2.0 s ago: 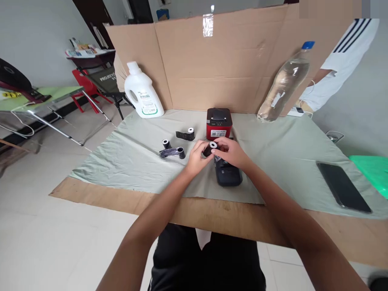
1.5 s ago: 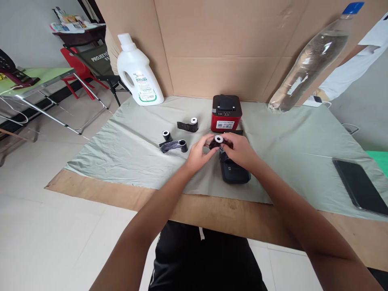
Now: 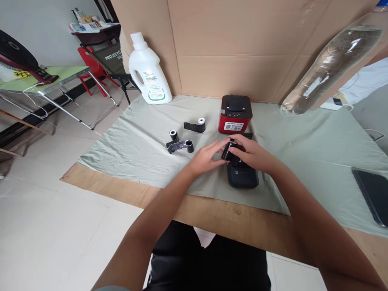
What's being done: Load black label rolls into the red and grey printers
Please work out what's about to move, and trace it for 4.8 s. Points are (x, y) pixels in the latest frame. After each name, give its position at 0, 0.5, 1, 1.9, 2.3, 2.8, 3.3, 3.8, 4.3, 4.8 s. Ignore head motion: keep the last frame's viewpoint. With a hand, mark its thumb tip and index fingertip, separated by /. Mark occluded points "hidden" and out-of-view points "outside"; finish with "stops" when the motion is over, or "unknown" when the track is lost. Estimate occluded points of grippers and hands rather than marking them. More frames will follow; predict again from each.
black label roll: (229, 151) (226, 153) (226, 154) (220, 148) (227, 149) (196, 134) stops
black label roll: (174, 136) (174, 136) (174, 136) (174, 136) (174, 136) (174, 136) (174, 136) (201, 116) (243, 162) (243, 155)
left hand: (228, 162)/(230, 140) (229, 163)/(226, 143) (229, 164)/(228, 146) (224, 154)/(222, 140) (227, 155)/(229, 142) (232, 172)/(236, 158) (232, 170)/(237, 158) (224, 163)/(227, 153) (237, 165)/(239, 155) (235, 153)/(234, 147)
right hand: (229, 149)/(225, 140) (233, 146)/(231, 136) (234, 145)/(232, 137) (224, 148)/(225, 143) (223, 152)/(224, 142) (194, 136)/(194, 131) (175, 130)/(173, 124) (205, 118)/(208, 115) (251, 157)/(247, 158) (247, 159)/(241, 151)

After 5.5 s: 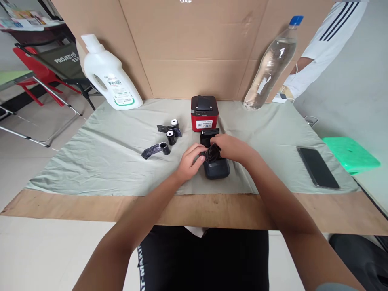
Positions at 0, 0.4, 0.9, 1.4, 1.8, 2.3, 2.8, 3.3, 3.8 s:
grey portable printer: (215, 162) (216, 163) (218, 165) (217, 164) (217, 164) (216, 165) (222, 152) (234, 116) (238, 116)
left hand: (206, 156)/(208, 154) (211, 160)/(214, 160) (211, 160)/(214, 159) (210, 155)/(208, 144) (210, 157)/(210, 148) (205, 157)/(210, 152) (200, 161)/(212, 152) (202, 162)/(212, 150) (196, 128)/(197, 109)
right hand: (220, 151)/(215, 152) (218, 135)/(216, 131) (224, 154)/(219, 151) (222, 156)/(214, 147) (222, 157)/(215, 148) (223, 159)/(221, 146) (215, 162)/(233, 138) (226, 125)/(246, 113) (204, 126)/(214, 106)

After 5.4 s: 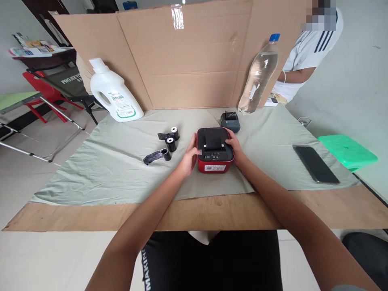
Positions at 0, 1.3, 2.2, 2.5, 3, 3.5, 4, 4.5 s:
black label roll: hidden (216, 147) (215, 149) (214, 141) (197, 143) (195, 141) (197, 140) (194, 142)
left hand: (200, 153)/(199, 132) (205, 156)/(210, 154) (205, 165)/(212, 160) (199, 157)/(201, 151) (193, 146)/(192, 144) (194, 146)/(189, 139) (199, 153)/(194, 145) (198, 151)/(186, 135)
right hand: (225, 141)/(221, 129) (220, 115)/(220, 128) (216, 150)/(213, 150) (216, 146)/(216, 146) (198, 147)/(196, 145) (198, 145)/(193, 141) (199, 142)/(195, 134) (201, 138)/(196, 137)

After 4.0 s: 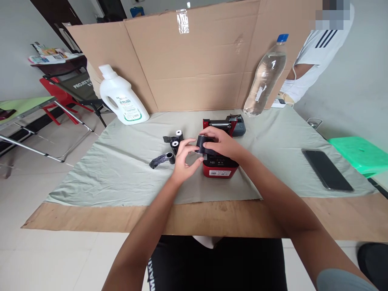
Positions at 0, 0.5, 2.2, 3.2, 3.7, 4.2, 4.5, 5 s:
black label roll: (175, 146) (175, 146) (175, 146) (187, 138) (198, 148) (206, 150) (211, 149) (218, 145)
black label roll: (202, 145) (198, 146) (155, 146) stops
left hand: (203, 157)/(199, 150) (202, 155)/(191, 139) (205, 157)/(202, 154) (180, 144)/(188, 150) (201, 157)/(194, 156) (201, 154)/(202, 148) (203, 155)/(202, 147) (215, 173)/(214, 166)
right hand: (204, 146)/(199, 139) (206, 143)/(200, 141) (150, 145)/(150, 137) (194, 150)/(191, 144) (213, 153)/(207, 149) (217, 152)/(206, 151) (218, 150)/(212, 151) (224, 145)/(220, 147)

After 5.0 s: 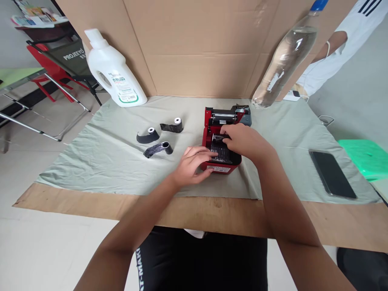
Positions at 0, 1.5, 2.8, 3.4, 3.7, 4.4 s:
grey portable printer: (244, 115) (244, 115) (244, 115) (244, 115) (244, 115) (233, 151)
red printer with black lid: (222, 152) (221, 151) (219, 150) (207, 119) stops
left hand: (212, 169)/(213, 162) (211, 168)/(218, 160) (212, 164)/(201, 134) (209, 130)/(196, 107) unknown
right hand: (226, 139)/(222, 141) (232, 119)/(226, 123) (233, 150)/(238, 137) (208, 133)/(213, 111) (216, 124)/(220, 110) (224, 161)/(246, 141)

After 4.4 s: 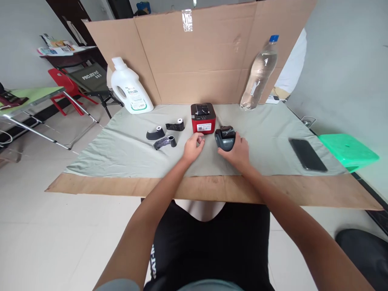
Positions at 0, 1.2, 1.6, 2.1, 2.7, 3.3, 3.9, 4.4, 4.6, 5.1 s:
grey portable printer: (226, 138) (221, 154) stops
black label roll: hidden hidden hidden hidden (220, 147) (219, 145) (218, 145) (209, 144) (198, 145) (194, 145)
left hand: (203, 140)/(203, 136) (208, 159)/(212, 146) (210, 161)/(214, 145) (210, 159)/(212, 144) (212, 162)/(225, 157) (201, 151)/(206, 148) (201, 152)/(205, 150) (203, 147)/(202, 144) (201, 149)/(198, 144) (195, 150)/(190, 141)
right hand: (220, 149)/(236, 133) (219, 154)/(227, 146) (234, 138)/(226, 137) (230, 133)/(223, 134) (226, 148)/(220, 145) (223, 144)/(217, 144) (223, 147)/(219, 144) unknown

